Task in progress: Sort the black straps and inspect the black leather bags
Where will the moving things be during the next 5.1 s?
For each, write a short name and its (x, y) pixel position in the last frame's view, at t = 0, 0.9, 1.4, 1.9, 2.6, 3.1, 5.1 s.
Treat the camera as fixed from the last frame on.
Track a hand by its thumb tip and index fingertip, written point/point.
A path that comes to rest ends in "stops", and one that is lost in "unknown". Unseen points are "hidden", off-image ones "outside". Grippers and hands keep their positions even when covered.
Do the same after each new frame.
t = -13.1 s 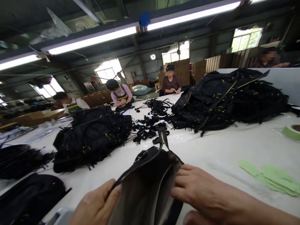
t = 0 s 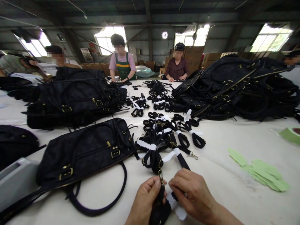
black leather handbag with gold buckles: (87, 152) (87, 152) (87, 152) (87, 152) (87, 152) (87, 152) (120, 181)
black strap bundle with white paper band: (169, 202) (170, 199) (167, 205) (167, 197) (164, 197) (164, 199) hidden
left hand: (161, 180)/(164, 184) (148, 173)/(151, 178) (156, 168)/(157, 175) (153, 170)/(154, 175) (150, 168)/(152, 175) (149, 168)/(152, 175) (59, 140)/(52, 169)
right hand: (174, 186)/(171, 191) (188, 172)/(185, 177) (175, 168)/(176, 170) (187, 215)/(180, 215) (182, 206)/(167, 204) outside unknown

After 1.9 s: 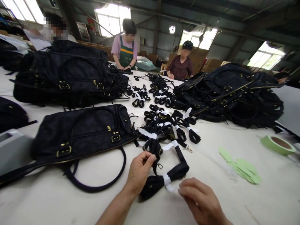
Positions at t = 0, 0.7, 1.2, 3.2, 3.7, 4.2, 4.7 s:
black leather handbag with gold buckles: (84, 133) (84, 133) (84, 133) (129, 160) (159, 176) (161, 178) (153, 175)
left hand: (155, 156)/(155, 161) (152, 154)/(153, 160) (151, 154)/(153, 161) (103, 102)/(84, 131) (146, 138)/(133, 154) (133, 141)/(127, 149) (105, 143)/(103, 121)
right hand: (184, 194)/(178, 194) (180, 187)/(166, 185) (163, 210)/(162, 212) unknown

